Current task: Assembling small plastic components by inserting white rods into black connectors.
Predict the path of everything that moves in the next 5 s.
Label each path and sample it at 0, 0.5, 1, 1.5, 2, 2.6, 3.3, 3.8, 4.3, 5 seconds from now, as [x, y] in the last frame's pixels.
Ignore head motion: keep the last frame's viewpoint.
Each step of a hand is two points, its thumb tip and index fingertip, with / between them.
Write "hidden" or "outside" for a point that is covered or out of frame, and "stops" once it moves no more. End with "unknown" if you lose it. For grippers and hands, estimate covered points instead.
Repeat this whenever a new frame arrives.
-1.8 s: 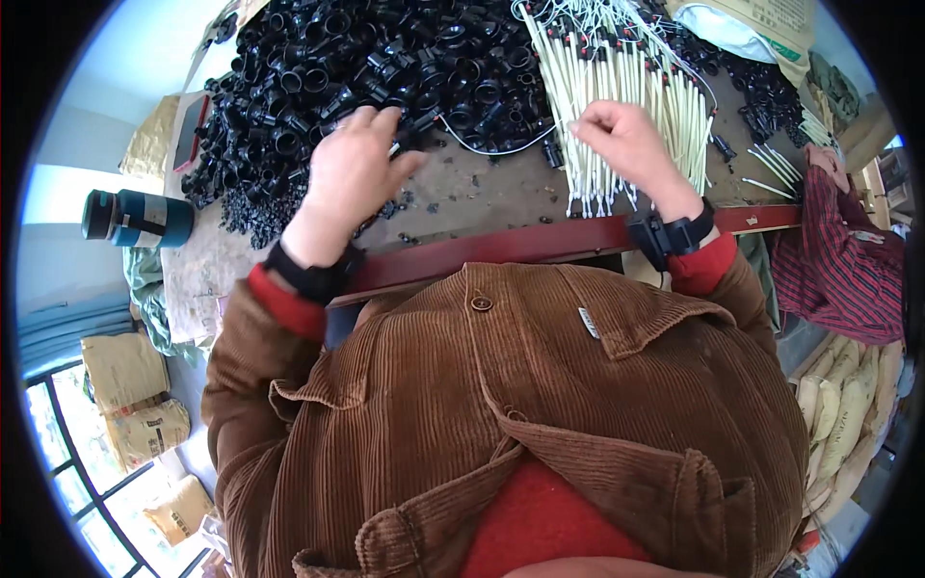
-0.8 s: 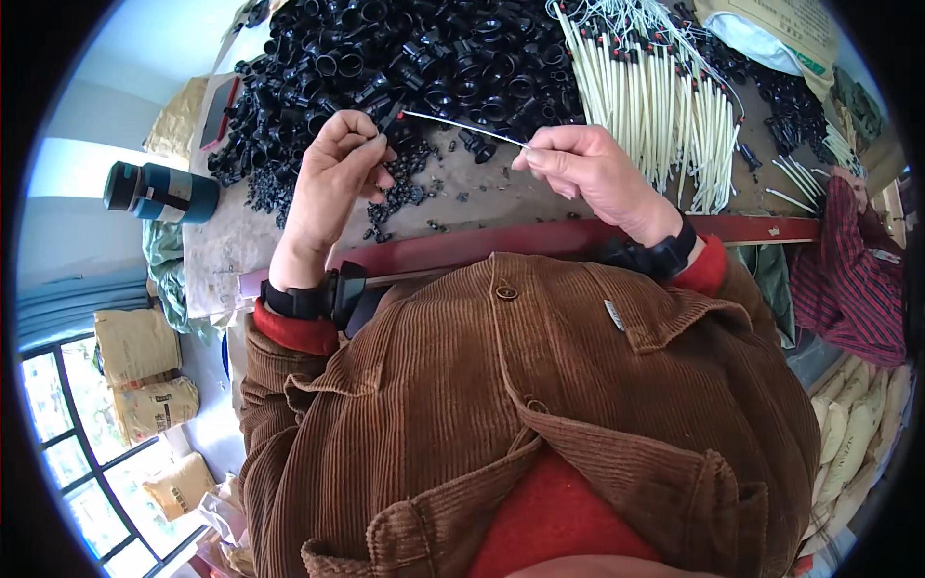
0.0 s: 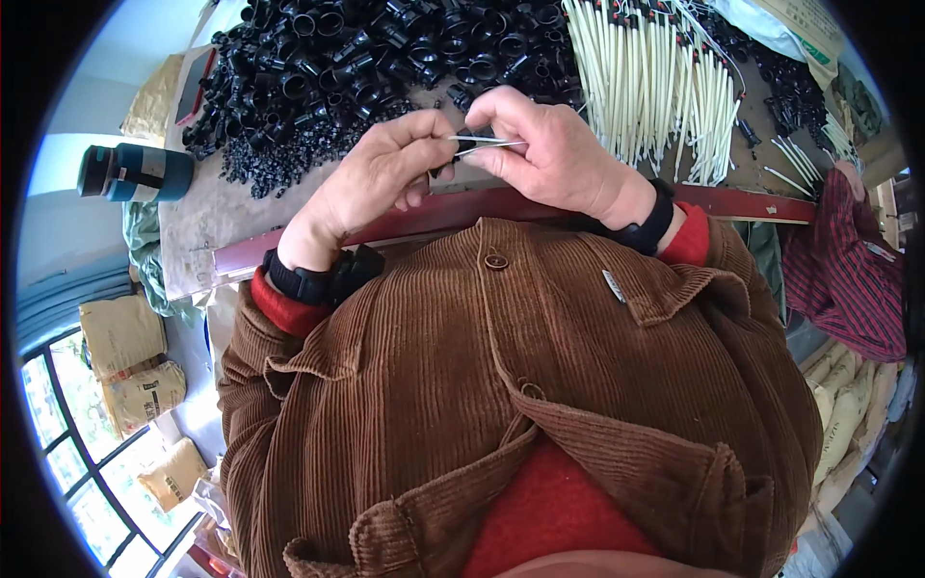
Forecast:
white rod with black connector and cord: [445, 153] [417, 157] [312, 182] [419, 177] [422, 186] [428, 182] [431, 177] [431, 172] [434, 177] [453, 165]
left hand: [449, 144]/[454, 153] [446, 181]/[449, 166] [461, 181]/[461, 153] [445, 191]/[437, 159] [441, 201]/[436, 169] [444, 196]/[436, 166] [452, 205]/[434, 95] [454, 200]/[444, 100] [457, 207]/[454, 104] [438, 169]/[434, 138]
right hand: [480, 152]/[479, 148] [479, 151]/[468, 145] [485, 169]/[476, 166] [484, 165]/[469, 160] [479, 185]/[465, 182] [475, 183]/[465, 170] [471, 176]/[461, 164] [472, 178]/[463, 162] [471, 184]/[455, 158] [472, 177]/[444, 103]

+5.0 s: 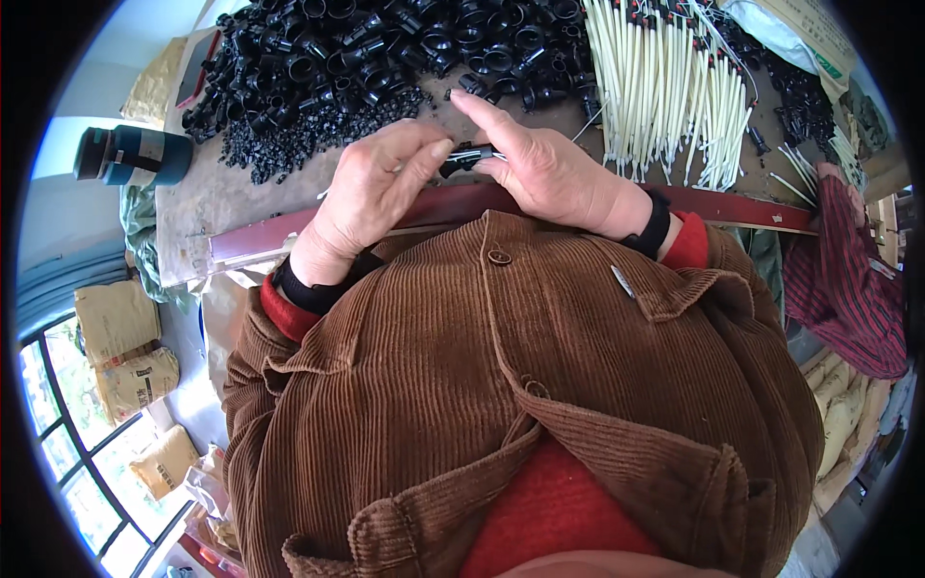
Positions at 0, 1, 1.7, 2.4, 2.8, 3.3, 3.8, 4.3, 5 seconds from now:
white rod with black connector and cord: [462, 159] [478, 166] [495, 157] [464, 172] [469, 178] [482, 155] [478, 201] [468, 166] [469, 180]
tiny black plastic cap: hidden hidden hidden [437, 146] [457, 128] [480, 110] hidden hidden hidden
left hand: [448, 163]/[444, 130] [441, 149]/[440, 150] [439, 120]/[439, 109] [441, 132]/[451, 91] [465, 129]/[483, 78] [479, 135]/[468, 135] [477, 169]/[456, 179] [465, 163]/[441, 181] [477, 161]/[467, 176]
right hand: [482, 172]/[457, 95] [484, 152]/[477, 155] [501, 126]/[499, 132] [468, 148]/[465, 147] [471, 146]/[466, 146] [486, 124]/[481, 121] [481, 175]/[480, 170] [557, 85]/[557, 79] [498, 182]/[494, 161]

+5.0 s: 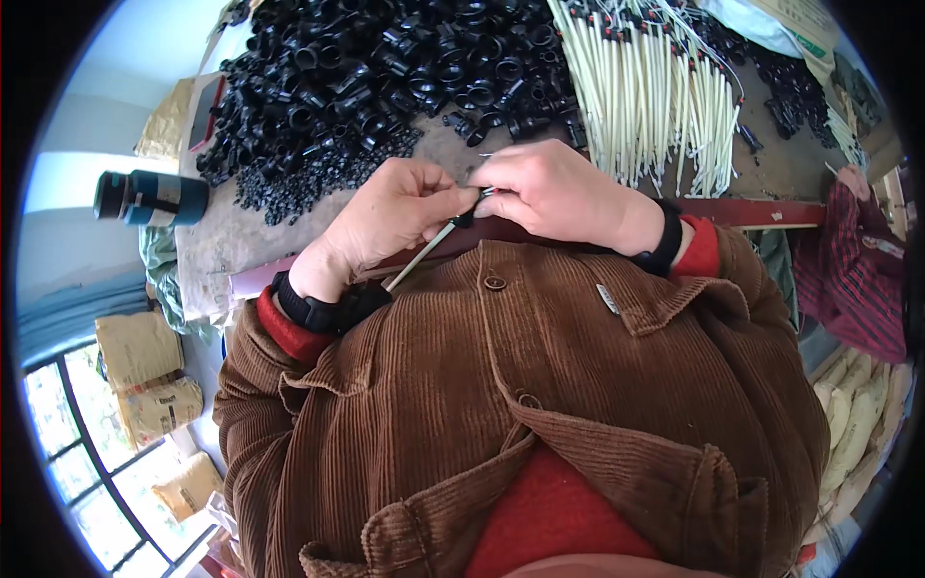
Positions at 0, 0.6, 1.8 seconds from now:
white rod with black connector and cord: [465, 211] [451, 224] [367, 278]
left hand: [470, 193]/[463, 207] [444, 217]/[458, 223] [350, 274]/[374, 273]
right hand: [492, 212]/[487, 191] [457, 229]/[439, 207] [372, 265]/[358, 258]

